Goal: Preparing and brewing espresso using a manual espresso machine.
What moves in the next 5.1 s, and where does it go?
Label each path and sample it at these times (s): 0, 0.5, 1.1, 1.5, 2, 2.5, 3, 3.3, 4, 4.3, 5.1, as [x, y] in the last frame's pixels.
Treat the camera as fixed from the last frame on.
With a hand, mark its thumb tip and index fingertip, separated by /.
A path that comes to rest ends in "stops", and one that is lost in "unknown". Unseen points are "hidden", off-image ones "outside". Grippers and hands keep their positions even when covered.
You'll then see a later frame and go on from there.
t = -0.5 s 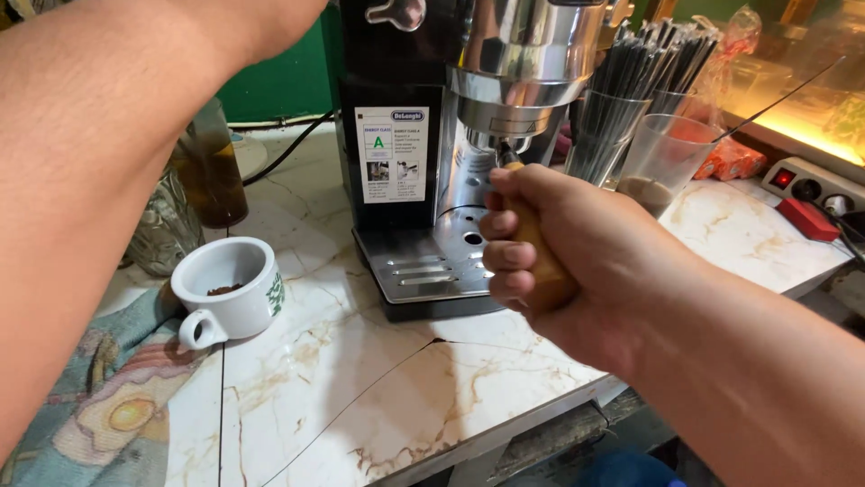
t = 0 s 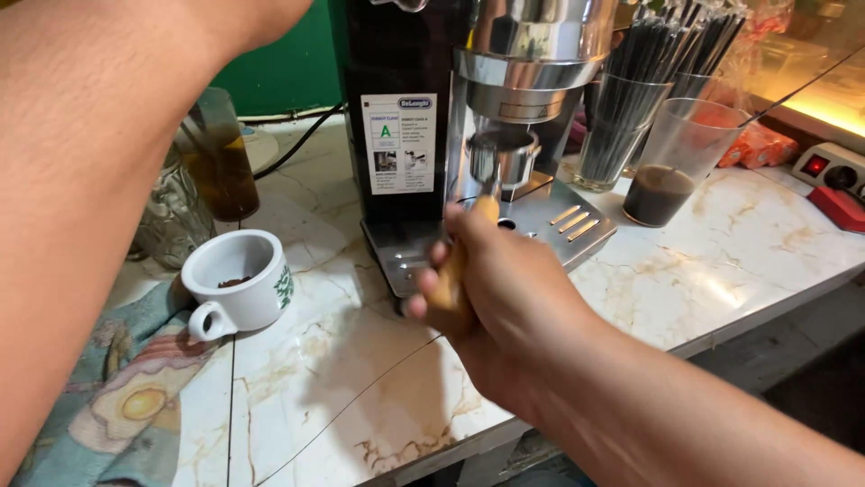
portafilter with wooden handle: [481, 216] [562, 246] [563, 230] [573, 222] [567, 234] [560, 231] [543, 249] [538, 250] [569, 255] [597, 252] [612, 272]
right hand: [462, 204]/[455, 239] [540, 261]/[555, 303] [558, 259]/[601, 266] [580, 253]/[608, 255] [577, 271]/[600, 264] [557, 261]/[591, 260] [542, 284]/[573, 259] [553, 292]/[572, 326] [627, 290]/[637, 334] [654, 273]/[608, 298] [631, 290]/[605, 313]

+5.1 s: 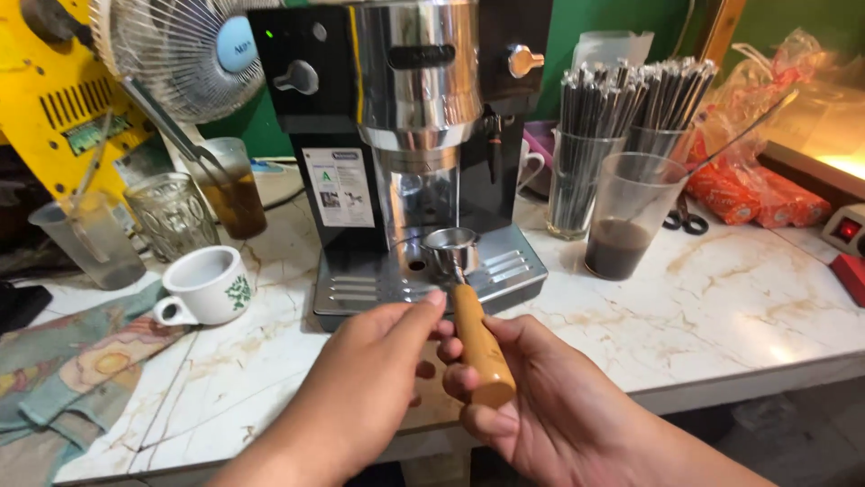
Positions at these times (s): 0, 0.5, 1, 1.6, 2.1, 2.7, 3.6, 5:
portafilter with wooden handle: [466, 304] [431, 305] [389, 289] [342, 211] [346, 208] [342, 193] [359, 202] [441, 216]
left hand: [437, 293]/[452, 343] [451, 304]/[461, 347] [407, 304]/[382, 339] [346, 234]/[313, 258] [336, 237]/[306, 260] [335, 215]/[309, 242] [342, 214]/[333, 255] [430, 192]/[460, 212]
right hand: [485, 324]/[451, 340] [461, 324]/[432, 360] [539, 283]/[544, 266] [531, 289]/[541, 276] [529, 287]/[544, 277] [528, 286]/[545, 274] [520, 297]/[526, 277] [536, 299]/[530, 275]

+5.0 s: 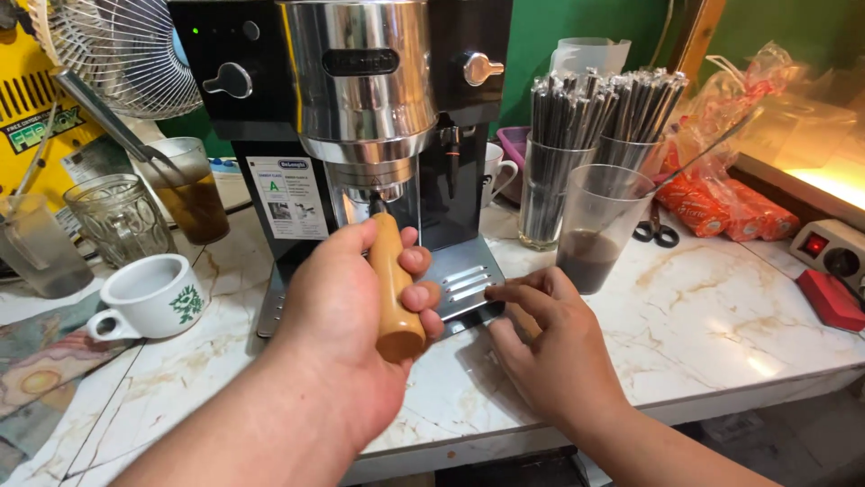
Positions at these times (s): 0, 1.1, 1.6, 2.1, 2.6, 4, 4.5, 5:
portafilter with wooden handle: [385, 243] [325, 213] [291, 182] [310, 176] stops
white mug with green print: [153, 298] [153, 298] [153, 298] [153, 298] [153, 298] [153, 333] [160, 313] [192, 286]
long metal bar spoon: [669, 179] [669, 179] [669, 179] [706, 182] [649, 168] [664, 182] stops
left hand: [373, 218]/[407, 238] [315, 191]/[347, 211] [284, 159]/[317, 180] [271, 181]/[329, 221] [263, 360]/[269, 375] [95, 359]/[97, 378] [109, 362]/[123, 377] [126, 331]/[144, 344]
right hand: [496, 324]/[491, 297] [696, 403]/[693, 396] [681, 418]/[693, 414] [694, 189]/[692, 192] [647, 152]/[655, 183] [616, 247]/[618, 264] [504, 305]/[507, 310] [502, 302]/[505, 313]

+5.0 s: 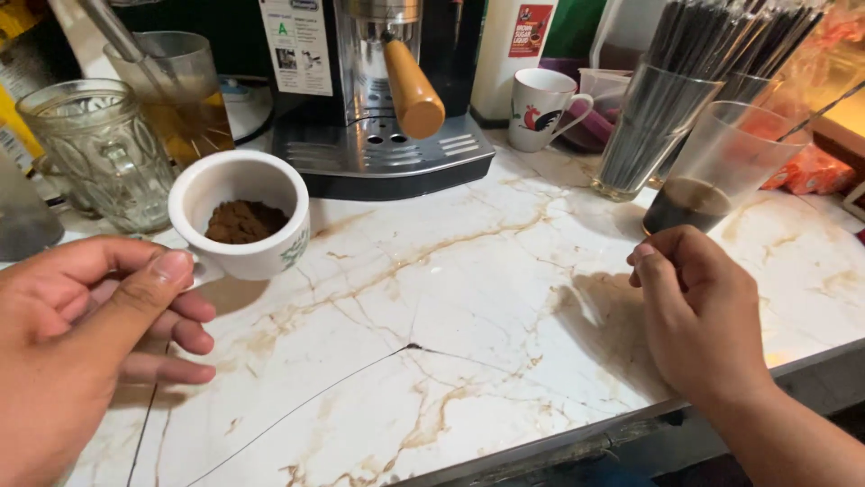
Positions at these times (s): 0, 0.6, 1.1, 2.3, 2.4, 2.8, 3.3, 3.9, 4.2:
portafilter with wooden handle: [403, 70] [403, 70] [403, 70] [403, 70] [403, 70] [403, 70] [403, 70] [403, 70] [439, 67]
white mug with green print: [243, 216] [340, 135] [367, 107] [404, 106] stops
left hand: [171, 269]/[186, 289] [307, 142]/[313, 170] [362, 105]/[363, 128] [354, 235]/[320, 234] [372, 300]/[336, 289] [398, 326]/[372, 320] [403, 332]/[372, 337] [389, 315]/[367, 318] [384, 315]/[366, 308]
right hand: [644, 253]/[640, 267] [633, 264]/[632, 276] [627, 264]/[626, 275] [644, 252]/[644, 273] [643, 251]/[645, 276] [657, 279]/[661, 276] [666, 311]/[667, 303] [519, 43]/[465, 132] [457, 77]/[451, 120]

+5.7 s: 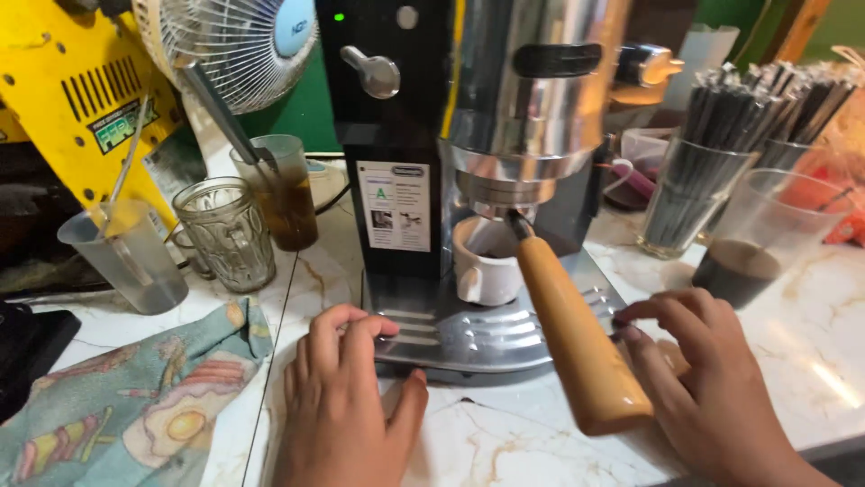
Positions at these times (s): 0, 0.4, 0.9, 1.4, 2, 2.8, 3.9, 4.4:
left hand: [418, 373]/[387, 316] [434, 385]/[394, 334] [436, 386]/[400, 345] [420, 381]/[399, 335] [418, 380]/[391, 338] [395, 375]/[383, 338] [397, 380]/[383, 352] [396, 377]/[381, 359]

